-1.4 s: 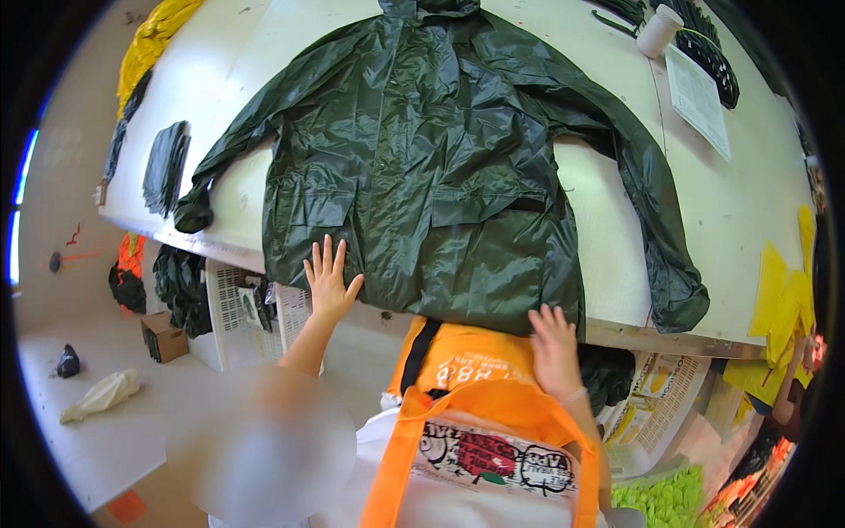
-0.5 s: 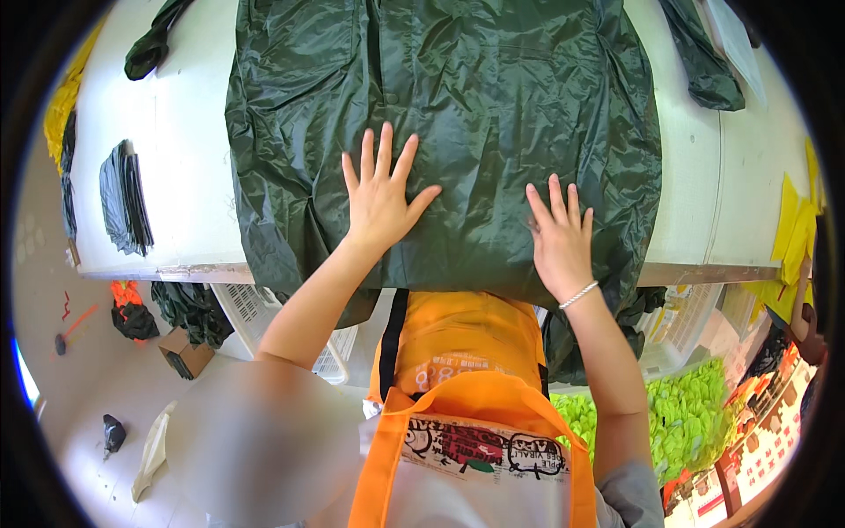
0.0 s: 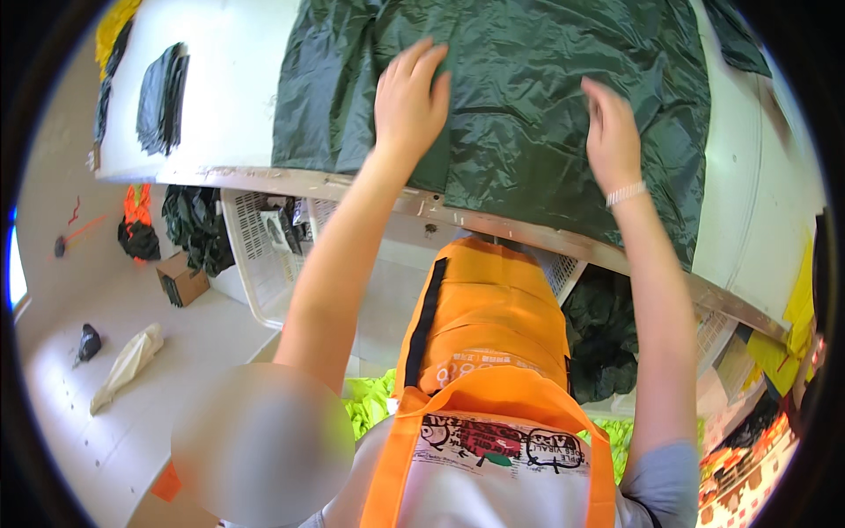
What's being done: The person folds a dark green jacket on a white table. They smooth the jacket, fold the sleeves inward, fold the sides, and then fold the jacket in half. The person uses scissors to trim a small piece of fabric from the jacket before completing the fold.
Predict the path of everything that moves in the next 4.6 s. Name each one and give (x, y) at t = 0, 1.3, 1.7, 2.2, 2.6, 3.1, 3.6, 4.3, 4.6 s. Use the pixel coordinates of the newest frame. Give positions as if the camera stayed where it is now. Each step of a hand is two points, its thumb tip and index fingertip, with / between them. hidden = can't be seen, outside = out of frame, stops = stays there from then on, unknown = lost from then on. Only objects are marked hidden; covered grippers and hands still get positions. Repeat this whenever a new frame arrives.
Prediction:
dark green jacket: (502, 86) (386, 26) (375, 21) (361, 19) (360, 21) (368, 23) (378, 28) (490, 70) (497, 73)
small pink thread scissors: hidden (396, 152) (414, 173) (391, 147) (383, 138) (382, 139) (485, 164) hidden hidden
left hand: (446, 75)/(442, 51) (352, 146)/(342, 140) (348, 154)/(333, 152) (328, 119)/(333, 123) (328, 124)/(330, 129) (328, 121)/(335, 121) (328, 118)/(329, 120) (433, 202)/(447, 164) (433, 198)/(446, 167)
right hand: (594, 107)/(587, 88) (385, 158)/(399, 148) (382, 167)/(395, 157) (369, 156)/(389, 134) (357, 143)/(375, 124) (356, 145)/(374, 129) (449, 171)/(474, 144) unknown

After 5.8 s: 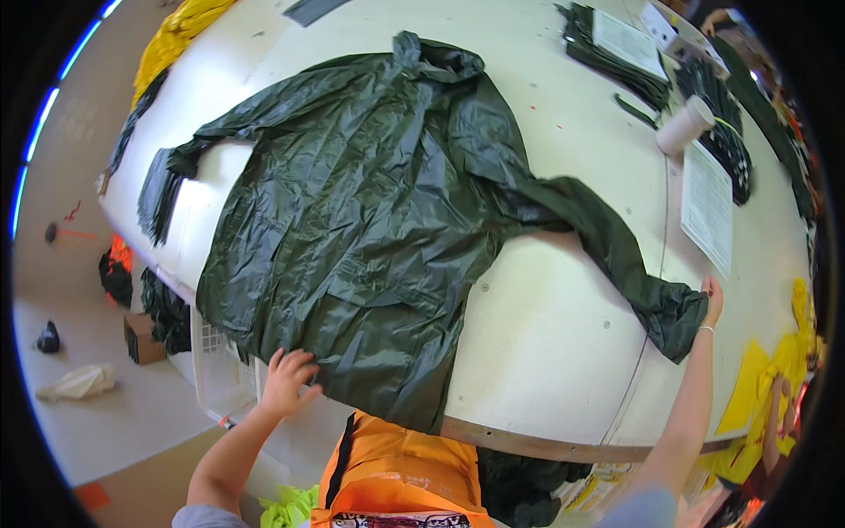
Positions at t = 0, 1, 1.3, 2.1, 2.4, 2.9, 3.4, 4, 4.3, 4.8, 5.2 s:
dark green jacket: (376, 218) (245, 452) (320, 525) (212, 256) (241, 251) (232, 242) (243, 246) (294, 255) (340, 270) (354, 280) (314, 284)
right hand: (689, 274)/(690, 274) (453, 333)/(464, 322) (496, 471)/(520, 459) (185, 115)/(194, 74) (312, 249)/(312, 210) (369, 243)/(371, 206) (415, 206)/(425, 176) (309, 310)/(319, 282) (478, 306)/(487, 284) (547, 237)/(571, 210) (396, 467)/(400, 437)

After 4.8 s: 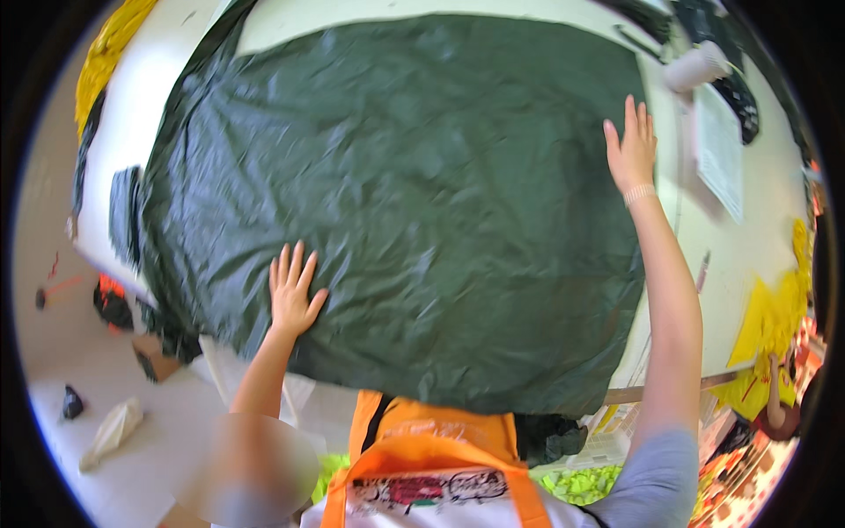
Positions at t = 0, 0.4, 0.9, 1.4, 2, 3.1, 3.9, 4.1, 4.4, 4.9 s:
dark green jacket: (409, 205) (355, 223) (312, 257) (289, 273) (266, 237) (221, 247) (224, 253) (221, 243) (272, 225) (310, 208)
left hand: (326, 290)/(314, 253) (257, 292)/(232, 272) (196, 313)/(204, 320) (172, 346)/(187, 351) (159, 269)/(152, 262) (168, 290)/(163, 286) (175, 288)/(171, 284) (158, 295)/(152, 275) (226, 264)/(214, 234) (248, 252)/(240, 221)
right hand: (605, 134)/(625, 107) (484, 407)/(486, 373) (539, 410)/(531, 381) (576, 420)/(566, 402) (489, 244)/(485, 209) (327, 303)/(334, 306) (343, 280)/(361, 265) (396, 220)/(408, 186) (444, 278)/(449, 282) (488, 266)/(476, 282)

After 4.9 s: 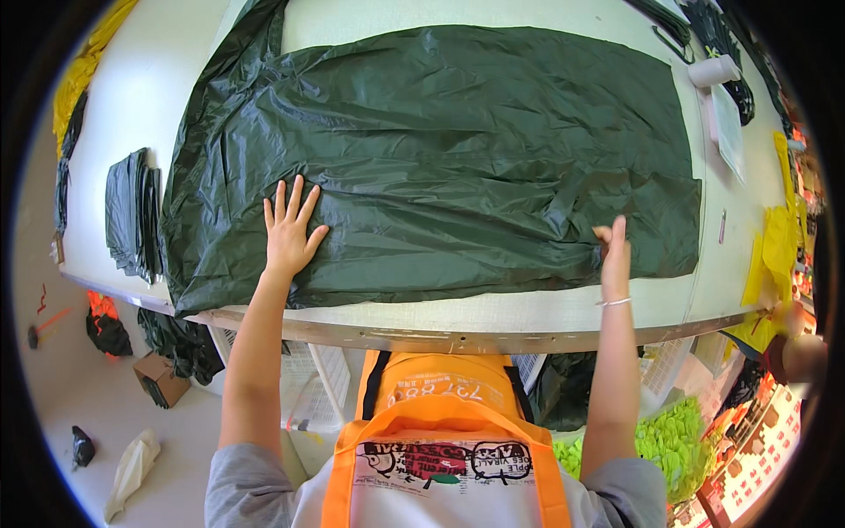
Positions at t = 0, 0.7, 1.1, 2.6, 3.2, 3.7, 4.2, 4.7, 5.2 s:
dark green jacket: (429, 165) (445, 168) (461, 172) (613, 207) (586, 179) (589, 202) (531, 216) (459, 255) (464, 267)
small pink thread scissors: (722, 226) (722, 226) (722, 226) (722, 226) (714, 215) (630, 275) (585, 295) (588, 337) (559, 350)
right hand: (609, 218)/(588, 235) (575, 201)/(566, 216) (595, 216)/(588, 227) (644, 268)/(652, 262) (714, 222)/(716, 222) (602, 261)/(598, 254) (533, 286)/(542, 284) (528, 326)/(544, 312) (517, 329)/(526, 320)

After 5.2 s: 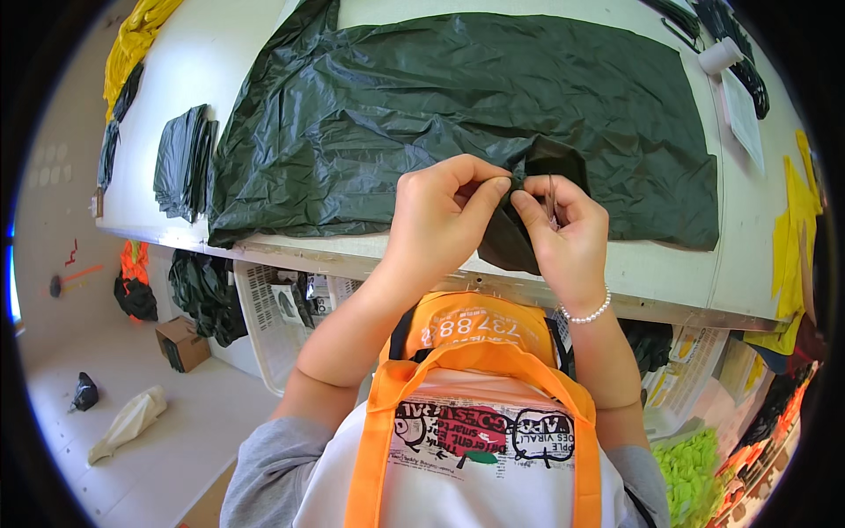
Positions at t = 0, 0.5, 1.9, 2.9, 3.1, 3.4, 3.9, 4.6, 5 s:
dark green jacket: (462, 132) (464, 130) (463, 132) (497, 128) (495, 129) (494, 129) (493, 127) (493, 125) (498, 117)
small pink thread scissors: (552, 205) (588, 197) (565, 215) (572, 207) (570, 207) (572, 202) (618, 186) (610, 184) (601, 173)
left hand: (497, 178)/(496, 176) (504, 181)/(503, 198) (536, 180)/(530, 171) (546, 177)/(546, 174) (545, 179)/(546, 175) (547, 181)/(548, 171) (546, 171)/(544, 163) (529, 174)/(528, 168) (536, 169)/(533, 162)
right hand: (514, 200)/(523, 196) (543, 204)/(529, 201) (587, 199)/(547, 225) (592, 200)/(546, 216) (591, 198)/(545, 218) (593, 198)/(548, 214) (598, 192)/(584, 185) (555, 182)/(567, 195) (558, 182)/(559, 188)

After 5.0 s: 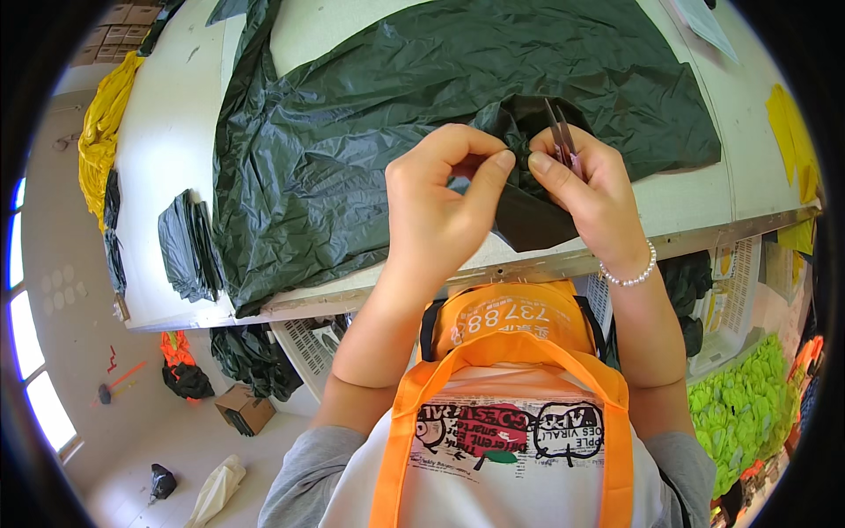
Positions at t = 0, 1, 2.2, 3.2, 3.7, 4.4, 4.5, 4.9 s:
dark green jacket: (442, 119) (441, 120) (438, 119) (443, 101) (446, 90) (441, 92) (442, 91) (449, 90)
small pink thread scissors: (564, 141) (531, 160) (566, 143) (600, 149) (564, 143) (546, 148) (561, 133) (565, 168)
left hand: (501, 157)/(496, 150) (499, 149)/(499, 148) (441, 147)/(441, 143) (519, 168)/(523, 168) (517, 128)/(529, 145) (513, 118)/(525, 133) (512, 116)/(523, 131) (507, 154)/(516, 140)
right hand: (528, 161)/(532, 166) (549, 175)/(541, 188) (529, 160)/(530, 148) (546, 174)/(572, 148) (546, 162)/(564, 135) (536, 150)/(550, 136) (547, 145)/(557, 133) (527, 171)/(545, 157)

